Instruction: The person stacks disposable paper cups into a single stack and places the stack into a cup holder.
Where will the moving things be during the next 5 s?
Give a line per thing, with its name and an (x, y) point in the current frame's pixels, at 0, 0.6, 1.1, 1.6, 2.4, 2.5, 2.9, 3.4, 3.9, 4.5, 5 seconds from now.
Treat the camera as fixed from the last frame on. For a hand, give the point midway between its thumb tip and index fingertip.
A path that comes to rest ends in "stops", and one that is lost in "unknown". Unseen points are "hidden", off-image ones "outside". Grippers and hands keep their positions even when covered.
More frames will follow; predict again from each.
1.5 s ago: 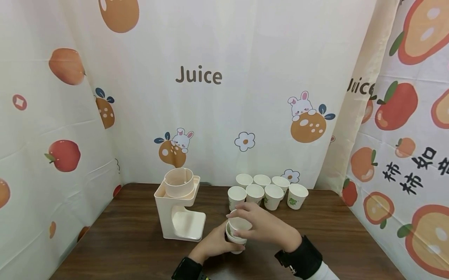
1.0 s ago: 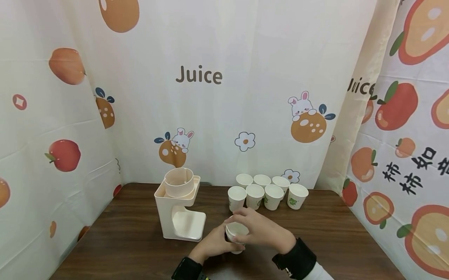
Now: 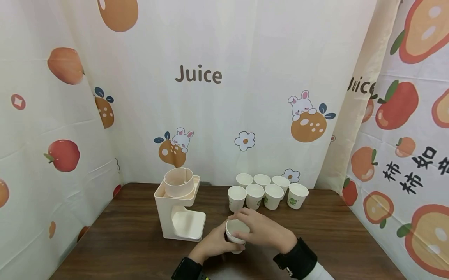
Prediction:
right hand: (231, 229) (239, 220) (240, 210) (238, 202) (230, 195) (229, 195) (227, 195) (228, 197) (227, 200) (226, 203) (227, 204)

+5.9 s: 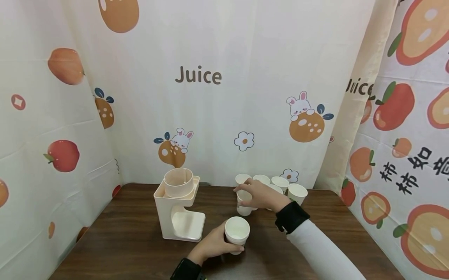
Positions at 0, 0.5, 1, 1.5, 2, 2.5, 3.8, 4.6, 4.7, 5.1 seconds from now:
white paper cup: (244, 202) (248, 204) (249, 208) (249, 212) (243, 216) (239, 224) (235, 232) (236, 230) stops
right hand: (237, 200) (241, 200) (241, 205) (240, 211) (235, 217) (231, 222) (227, 236) (228, 230) (229, 228) (237, 220)

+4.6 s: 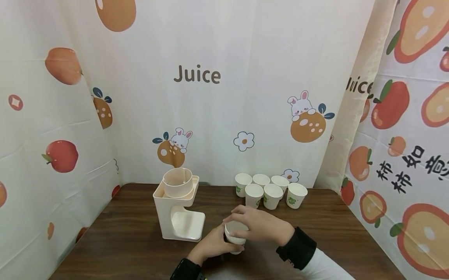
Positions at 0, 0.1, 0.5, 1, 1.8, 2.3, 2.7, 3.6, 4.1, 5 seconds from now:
right hand: (228, 230) (229, 229) (237, 221) (242, 212) (250, 195) (250, 189) (248, 189) (246, 195) (244, 198) (244, 200)

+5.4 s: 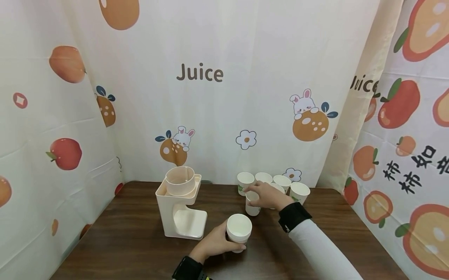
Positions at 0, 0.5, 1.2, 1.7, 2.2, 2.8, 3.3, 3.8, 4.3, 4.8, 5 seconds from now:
white paper cup: (253, 204) (250, 200) (253, 199) (251, 204) (246, 212) (241, 221) (239, 226) (238, 230) stops
right hand: (246, 200) (245, 196) (246, 195) (244, 200) (237, 209) (231, 219) (230, 226) (229, 232) stops

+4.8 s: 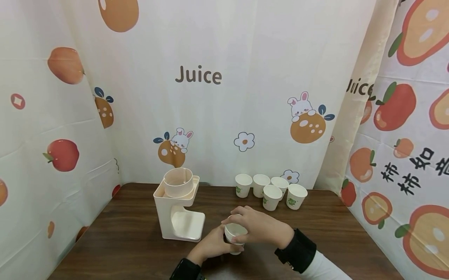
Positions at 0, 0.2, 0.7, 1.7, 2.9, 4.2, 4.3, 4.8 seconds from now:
right hand: (228, 235) (227, 233) (236, 223) (259, 203) (266, 192) (264, 196) stops

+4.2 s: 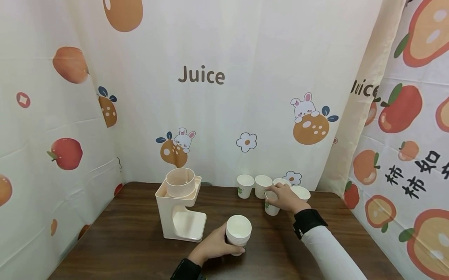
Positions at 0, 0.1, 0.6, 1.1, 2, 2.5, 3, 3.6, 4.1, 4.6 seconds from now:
white paper cup: (272, 203) (272, 203) (272, 205) (272, 206) (271, 204) (271, 203) (270, 205) (266, 209) (256, 212) (245, 215)
right hand: (266, 197) (266, 197) (266, 199) (268, 201) (265, 199) (265, 199) (264, 199) (258, 203) (249, 211) (237, 216)

